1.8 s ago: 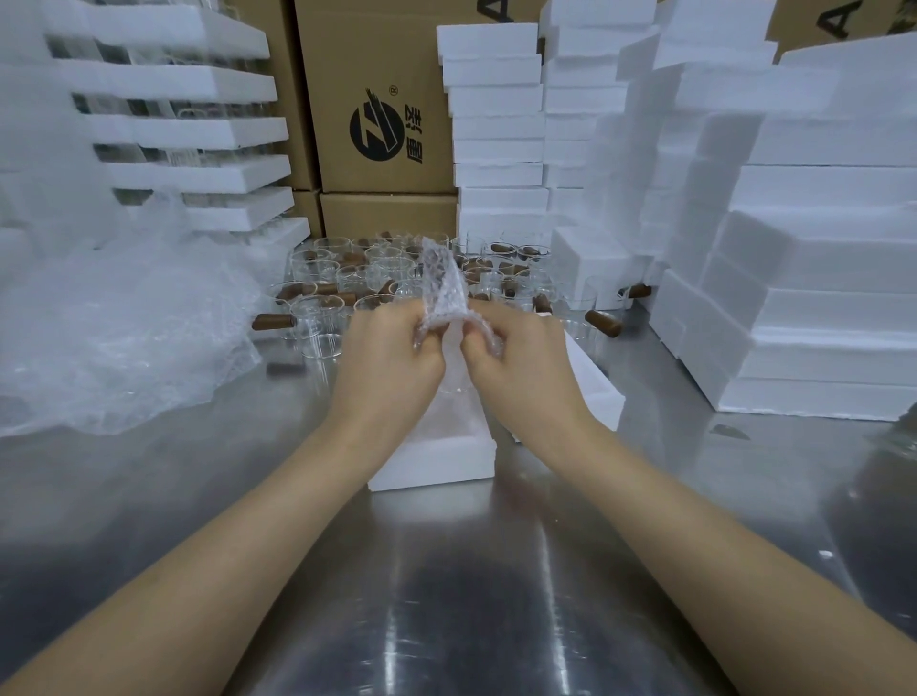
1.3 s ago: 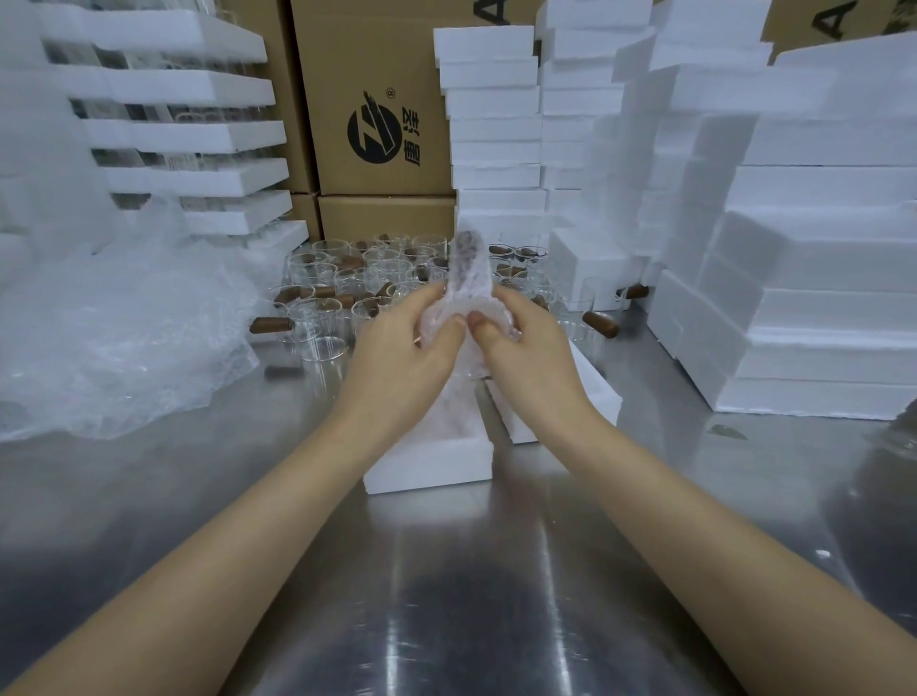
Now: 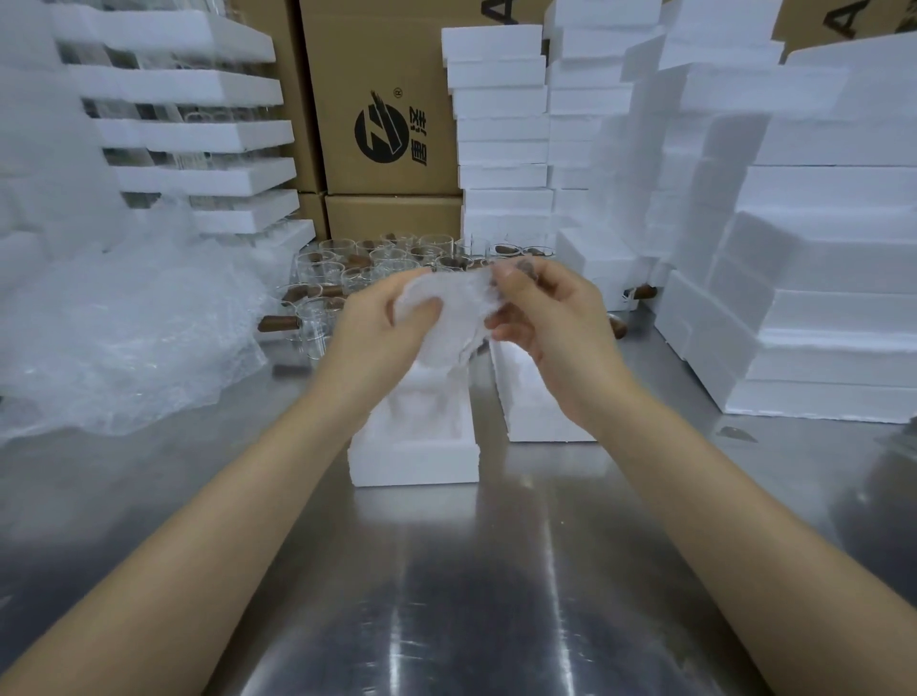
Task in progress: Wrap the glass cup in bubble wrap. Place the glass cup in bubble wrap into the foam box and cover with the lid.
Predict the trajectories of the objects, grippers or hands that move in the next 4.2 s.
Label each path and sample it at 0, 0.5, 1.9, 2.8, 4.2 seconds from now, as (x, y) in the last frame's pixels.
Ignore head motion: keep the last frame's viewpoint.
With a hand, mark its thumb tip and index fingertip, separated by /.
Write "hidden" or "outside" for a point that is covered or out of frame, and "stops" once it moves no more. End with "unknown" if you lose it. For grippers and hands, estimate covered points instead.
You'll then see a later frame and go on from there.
glass cup with wooden handle: (441, 317) (433, 315) (396, 360) stops
bubble wrap bag: (450, 313) (443, 312) (406, 351) (408, 359) (408, 359)
white foam box base: (415, 426) (415, 426) (415, 401) (444, 390) (444, 390)
white foam box lid: (542, 397) (542, 397) (542, 397) (542, 397) (462, 301)
left hand: (431, 296)/(450, 287) (442, 318)/(444, 264) (372, 344)/(368, 353) (328, 300)/(338, 334) (372, 271)/(381, 306)
right hand: (497, 269)/(492, 279) (494, 292)/(482, 292) (458, 414)/(427, 394) (523, 322)/(520, 339) (534, 339)/(522, 269)

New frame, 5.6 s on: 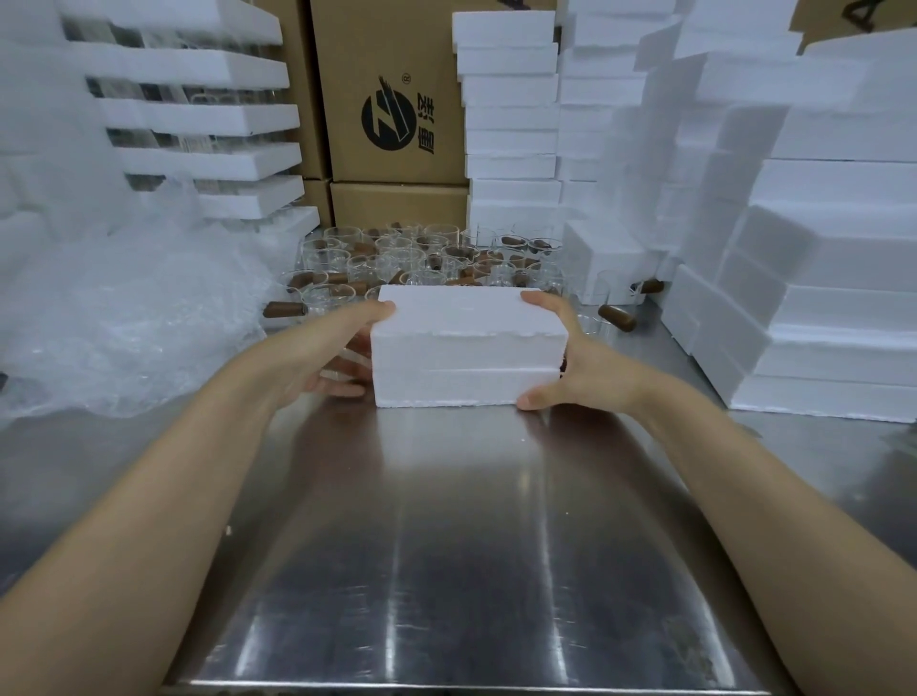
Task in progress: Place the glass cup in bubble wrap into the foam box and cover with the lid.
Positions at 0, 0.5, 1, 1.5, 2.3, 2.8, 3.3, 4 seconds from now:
white foam box base: (466, 385) (471, 362) (466, 361) (493, 340) outside (911, 204) outside outside
white foam box lid: (467, 327) (477, 299) (472, 298) (486, 279) outside outside outside outside
left hand: (393, 304)/(394, 335) (410, 283)/(424, 311) (400, 284)/(417, 307) (405, 280)/(429, 270) outside/(788, 117) (907, 128)/(786, 136) (580, 301)/(581, 362) (562, 327)/(583, 365)
right hand: (517, 406)/(518, 298) (525, 383)/(533, 269) (525, 385)/(529, 276) (562, 257)/(571, 205) outside outside (624, 334)/(613, 362) (664, 316)/(653, 301)

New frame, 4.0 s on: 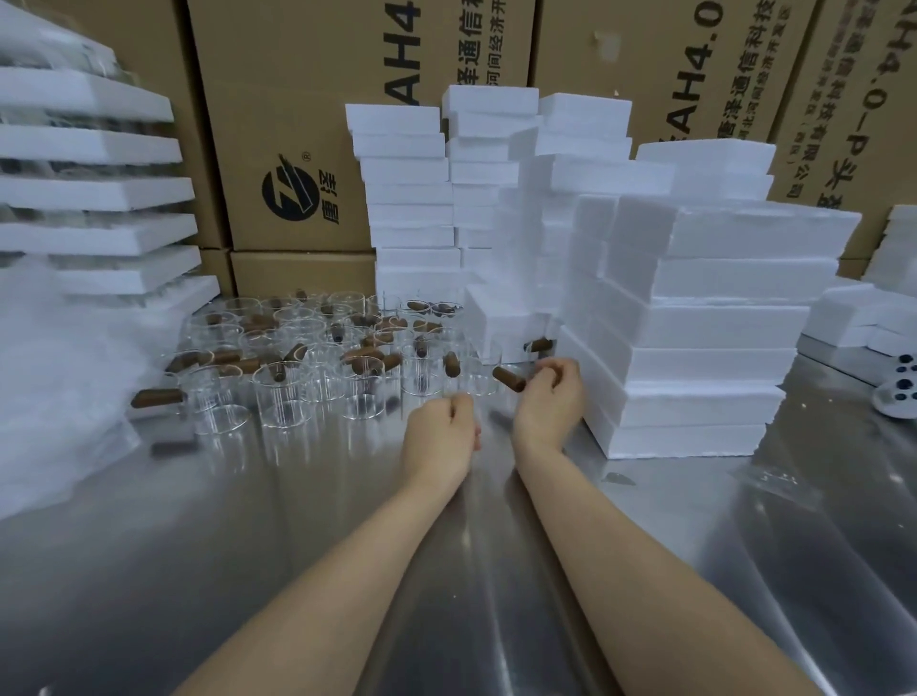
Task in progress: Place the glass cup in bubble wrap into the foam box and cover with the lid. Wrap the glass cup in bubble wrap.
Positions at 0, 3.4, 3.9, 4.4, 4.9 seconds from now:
white foam box half with molded cavity: (500, 304) (495, 338) (448, 396) (480, 281) (410, 509)
white foam box half: (497, 339) (499, 383) (418, 464) (363, 440) (374, 417)
left hand: (454, 394)/(475, 430) (502, 400)/(493, 381) (400, 499)/(360, 455) (301, 483)/(298, 466) (313, 456)/(326, 413)
right hand: (546, 376)/(534, 364) (526, 408)/(537, 374) (544, 448)/(507, 368) (508, 339)/(541, 285) (433, 452)/(441, 440)

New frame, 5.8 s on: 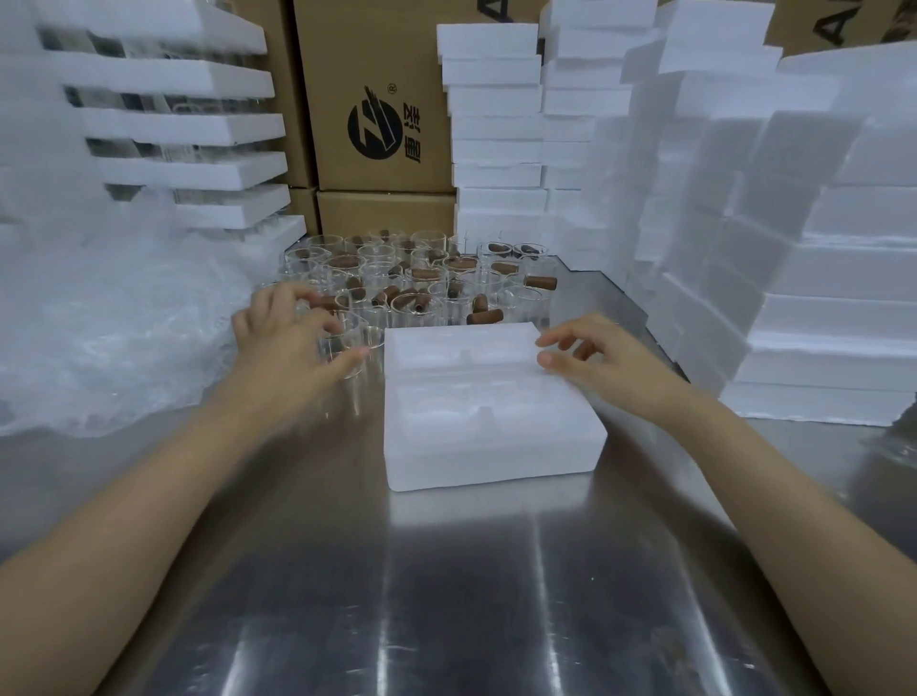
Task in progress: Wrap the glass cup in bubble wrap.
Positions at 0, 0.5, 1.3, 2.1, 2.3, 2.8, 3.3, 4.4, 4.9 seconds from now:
glass cup with wooden handle: (291, 337) (440, 259) (484, 291) (488, 300) (492, 280) (486, 288) (482, 291) (489, 282) (490, 286)
left hand: (362, 344)/(341, 339) (436, 262)/(444, 235) (459, 302)/(457, 279) (465, 326)/(454, 269) (467, 315)/(461, 275) (457, 297)/(457, 287) (461, 298)/(457, 290) (485, 316)/(470, 280) (489, 318)/(471, 280)
right hand: (537, 353)/(534, 346) (524, 241)/(510, 233) (533, 279)/(511, 288) (540, 267)/(529, 295) (535, 287)/(525, 294) (527, 304)/(518, 289) (524, 306)/(516, 292) (500, 302)/(502, 263) (494, 292)/(508, 274)

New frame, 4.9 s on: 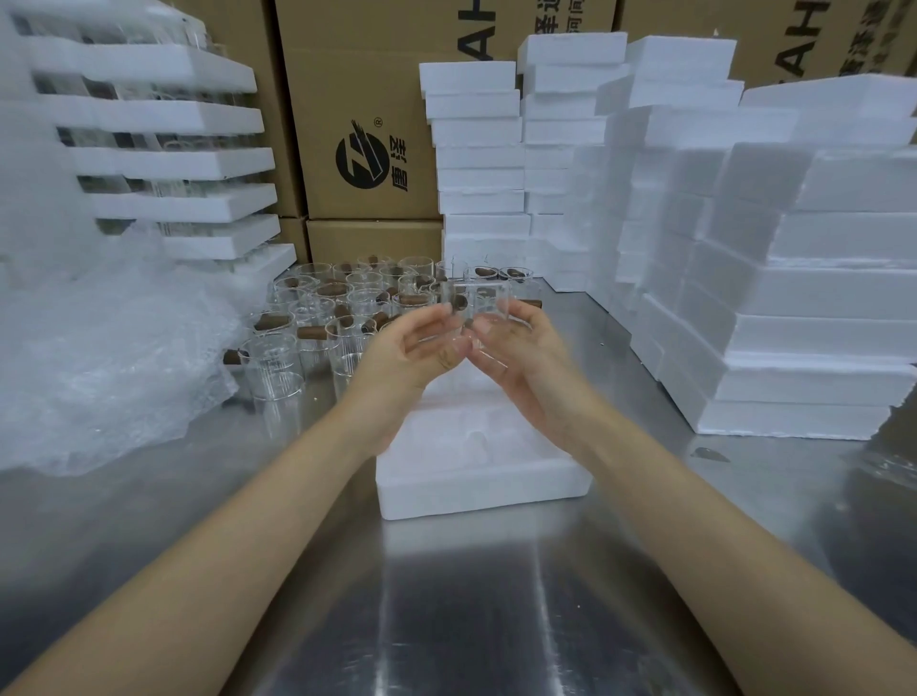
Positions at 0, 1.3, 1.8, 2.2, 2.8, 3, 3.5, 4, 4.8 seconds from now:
glass cup with wooden handle: (473, 311) (479, 312) (431, 317) (464, 329) (474, 325) (474, 324) (468, 332) (494, 315) (522, 303)
bubble wrap bag: hidden hidden hidden hidden hidden hidden (153, 308) (435, 322) (415, 308)
left hand: (471, 345)/(453, 307) (482, 338)/(463, 314) (473, 340)/(427, 307) (491, 346)/(457, 300) (320, 284)/(326, 282) (180, 348)/(122, 325) (157, 318)/(173, 322) (433, 354)/(423, 313) (350, 314)/(362, 328)
right hand: (474, 320)/(489, 300) (485, 315)/(491, 306) (510, 276)/(453, 306) (506, 296)/(473, 320) (512, 295)/(492, 315) (509, 296)/(486, 314) (501, 301)/(476, 319) (531, 290)/(505, 305) (554, 273)/(556, 290)

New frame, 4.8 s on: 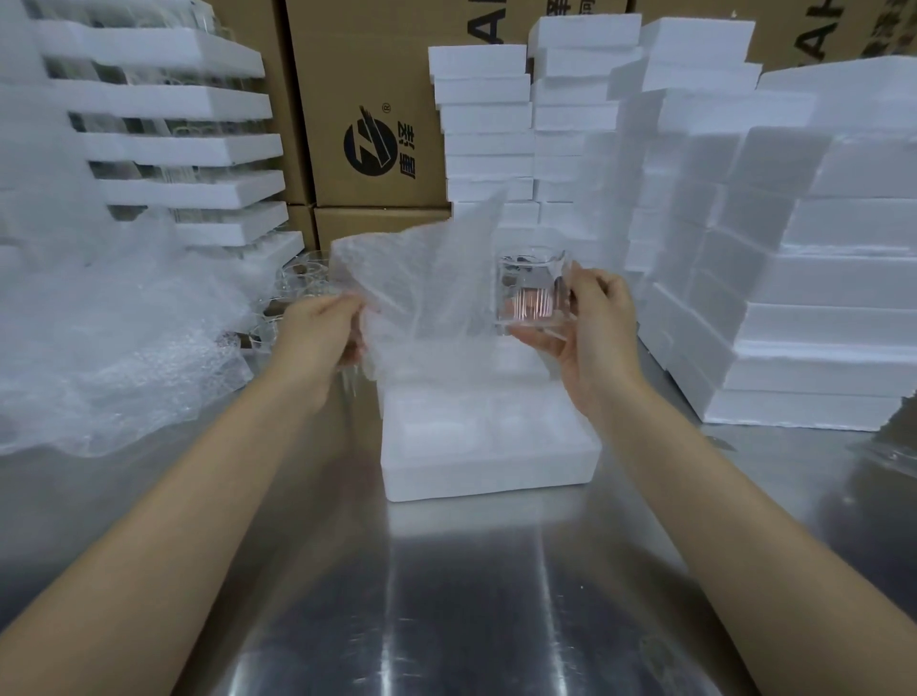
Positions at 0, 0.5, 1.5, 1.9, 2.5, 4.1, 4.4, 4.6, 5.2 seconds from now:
glass cup with wooden handle: (530, 290) (499, 296) (470, 294) (489, 297) (516, 297) hidden (529, 302) (500, 315) (501, 313)
bubble wrap bag: (423, 294) (363, 293) (432, 269) (493, 274) (529, 265) hidden (536, 287) (501, 306) (495, 298)
left hand: (358, 300)/(370, 314) (343, 260)/(328, 261) (470, 299)/(472, 302) (440, 266)/(424, 335) (532, 378)/(501, 367) unknown
right hand: (563, 260)/(564, 277) (537, 256)/(534, 285) (441, 343)/(423, 326) (475, 316)/(471, 292) (505, 318)/(485, 308) unknown

